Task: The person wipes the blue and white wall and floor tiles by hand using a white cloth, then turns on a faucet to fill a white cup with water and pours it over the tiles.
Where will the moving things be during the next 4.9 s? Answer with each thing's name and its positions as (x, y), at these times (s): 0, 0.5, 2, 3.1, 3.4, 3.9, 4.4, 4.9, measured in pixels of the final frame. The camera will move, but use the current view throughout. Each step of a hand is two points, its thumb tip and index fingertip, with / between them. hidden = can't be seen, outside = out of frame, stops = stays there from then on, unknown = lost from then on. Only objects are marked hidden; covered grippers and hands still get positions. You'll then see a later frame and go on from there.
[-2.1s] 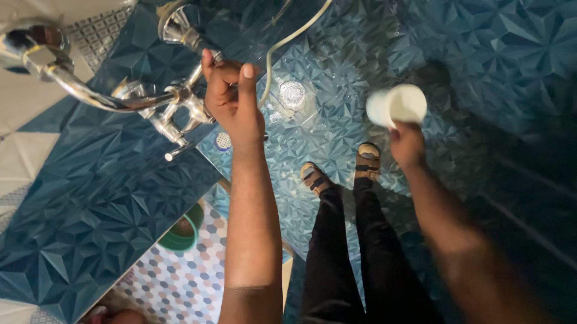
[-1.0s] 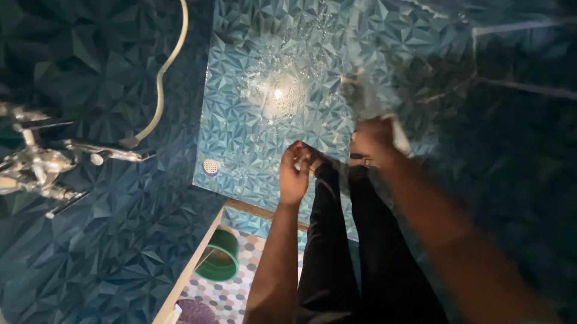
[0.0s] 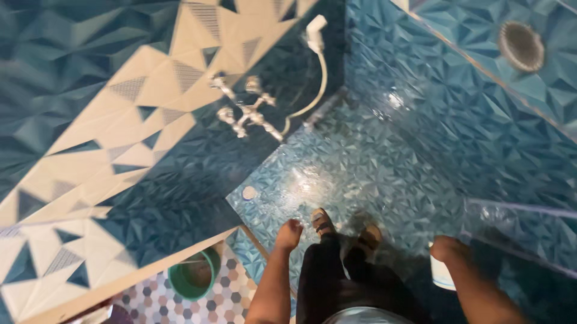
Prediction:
white plastic mug: (444, 272) (315, 179) (291, 150) (294, 152) stops
left hand: (303, 223)/(299, 220) (272, 144)/(266, 134) (272, 128)/(272, 125) (277, 153)/(285, 146) stops
right hand: (434, 249)/(437, 246) (318, 190)/(314, 183) (295, 163)/(297, 158) (298, 161)/(299, 154) (297, 166)/(294, 151) (296, 168)/(291, 155) (296, 169)/(292, 158) (296, 167)/(296, 153)

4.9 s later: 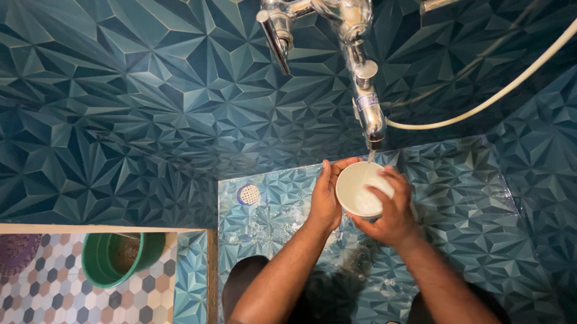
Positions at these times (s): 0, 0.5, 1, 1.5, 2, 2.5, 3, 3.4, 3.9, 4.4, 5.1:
white plastic mug: (364, 189) (362, 186) (364, 186) (365, 186) (363, 187) (361, 184) (361, 185) (357, 184) (356, 183) (377, 186) (365, 185)
left hand: (324, 161)/(356, 162) (319, 163)/(347, 160) (322, 163)/(350, 161) (324, 164)/(351, 162) (323, 165)/(349, 165) (308, 162)/(336, 164) (321, 161)/(342, 165) (329, 166)/(338, 165) (330, 164)/(338, 162) (361, 163)/(366, 153) (357, 178)/(356, 179)
right hand: (349, 212)/(371, 185) (345, 215)/(369, 171) (347, 214)/(365, 181) (349, 214)/(369, 178) (356, 216)/(384, 163) (352, 211)/(380, 160) (353, 210)/(383, 162) (348, 210)/(372, 171) (346, 210)/(362, 175) (357, 197)/(373, 169) (348, 210)/(358, 182)

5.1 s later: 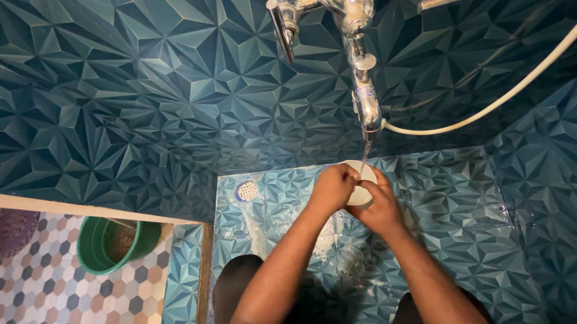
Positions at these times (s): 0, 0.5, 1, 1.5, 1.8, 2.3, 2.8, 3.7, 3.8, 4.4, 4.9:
white plastic mug: (361, 184) (352, 185) (349, 196) (350, 192) (352, 188) (358, 188) (358, 188) (355, 187) (354, 187) (350, 190) (352, 192)
chrome faucet lever handle: (281, 32) (281, 32) (281, 32) (281, 32) (281, 32) (281, 32) (281, 32) (281, 32) (281, 32) (279, 25) (268, 11)
left hand: (353, 177)/(353, 179) (329, 185)/(339, 170) (334, 191)/(343, 176) (335, 190)/(344, 174) (335, 187)/(345, 172) (337, 188)/(349, 172) (336, 186)/(348, 172) (338, 178)/(340, 166) (333, 169)/(332, 159) (297, 24)/(278, 3) (284, 18)/(291, 5)
right hand: (343, 208)/(354, 180) (349, 207)/(355, 184) (363, 150)/(352, 166) (358, 144)/(354, 161) (360, 168)/(357, 171) (350, 217)/(353, 197) (353, 214)/(352, 197) (350, 213)/(356, 209) (349, 214)/(357, 210) (343, 216)/(353, 212) (349, 219)/(357, 215)

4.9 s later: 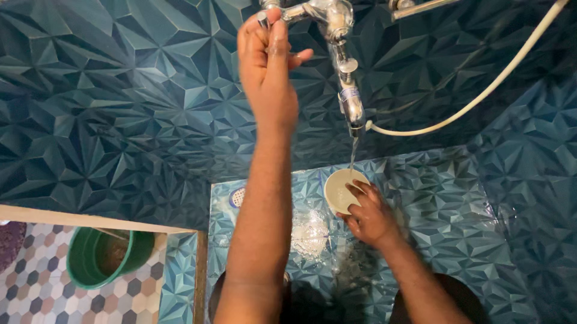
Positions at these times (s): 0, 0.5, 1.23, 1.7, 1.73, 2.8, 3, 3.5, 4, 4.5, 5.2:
white plastic mug: (345, 191) (346, 190) (349, 191) (348, 191) (348, 191) (351, 190) (353, 194) (377, 253) (424, 219) (378, 240) outside
chrome faucet lever handle: (264, 22) (275, 57) (275, 56) (257, 43) (261, 37) (275, 25) stops
left hand: (279, 28)/(284, 16) (238, 35)/(268, 51) (239, 42)/(269, 51) (291, 40)/(265, 17) (289, 43)/(267, 17) (421, 12)/(423, 10) (435, 12)/(425, 9) (363, 204)/(364, 205) (419, 171)/(433, 169) (377, 203)/(380, 210) outside
right hand: (344, 217)/(351, 212) (339, 214)/(351, 211) (343, 215)/(351, 211) (341, 217)/(351, 213) (341, 217)/(351, 213) (342, 216)/(352, 214) (343, 218)/(353, 216) (364, 241)/(372, 233) (412, 226)/(420, 223) (372, 232)/(378, 230) outside

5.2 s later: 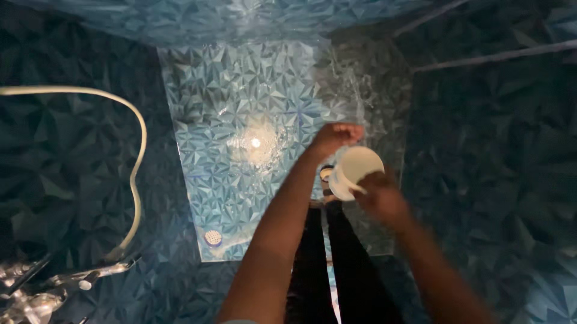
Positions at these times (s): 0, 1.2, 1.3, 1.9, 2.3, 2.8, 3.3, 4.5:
white plastic mug: (355, 173) (347, 223) (323, 230) (200, 271) (196, 250) (158, 250) (168, 223) (164, 239)
chrome faucet lever handle: (27, 277) (27, 277) (27, 277) (27, 277) (31, 273) (57, 246) (61, 235) (61, 235)
left hand: (354, 132)/(360, 127) (288, 214)/(288, 214) (271, 229)/(272, 227) outside (99, 274)/(42, 273) (108, 238)/(59, 235) (304, 292)/(304, 291) (198, 274)/(198, 269)
right hand: (354, 191)/(359, 185) (350, 218)/(358, 200) (324, 233)/(324, 210) (219, 282)/(213, 273) (202, 249)/(185, 246) (170, 240)/(135, 240) (178, 214)/(179, 221) (151, 217)/(167, 221)

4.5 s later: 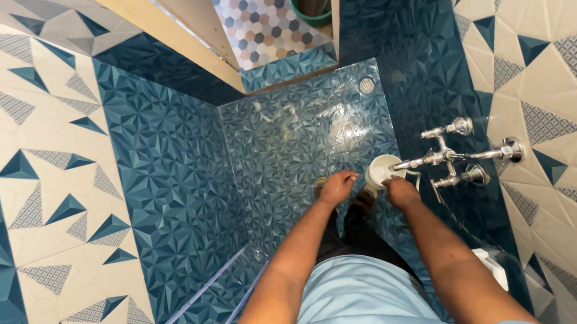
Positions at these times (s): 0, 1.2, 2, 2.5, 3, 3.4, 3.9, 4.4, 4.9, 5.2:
white plastic mug: (384, 172) (385, 169) (386, 171) (386, 172) (384, 174) (385, 170) (364, 215) (256, 180) (286, 194) (292, 184)
chrome faucet lever handle: (436, 192) (436, 192) (440, 188) (436, 186) (437, 186) (446, 182) (431, 182) stops
left hand: (354, 178)/(356, 175) (415, 185)/(425, 178) (441, 185)/(441, 180) (444, 206)/(437, 202) (443, 207)/(432, 202) (450, 189)/(445, 186) (320, 172)/(321, 171) (246, 153)/(247, 148) (260, 166)/(259, 164) (276, 158)/(280, 156)
right hand: (390, 191)/(383, 183) (387, 177)/(394, 165) (384, 180)/(385, 168) (390, 200)/(386, 185) (388, 202)/(385, 186) (388, 188)/(381, 177) (356, 216)/(351, 214) (245, 176)/(242, 174) (270, 179)/(276, 177) (279, 164)/(287, 161)

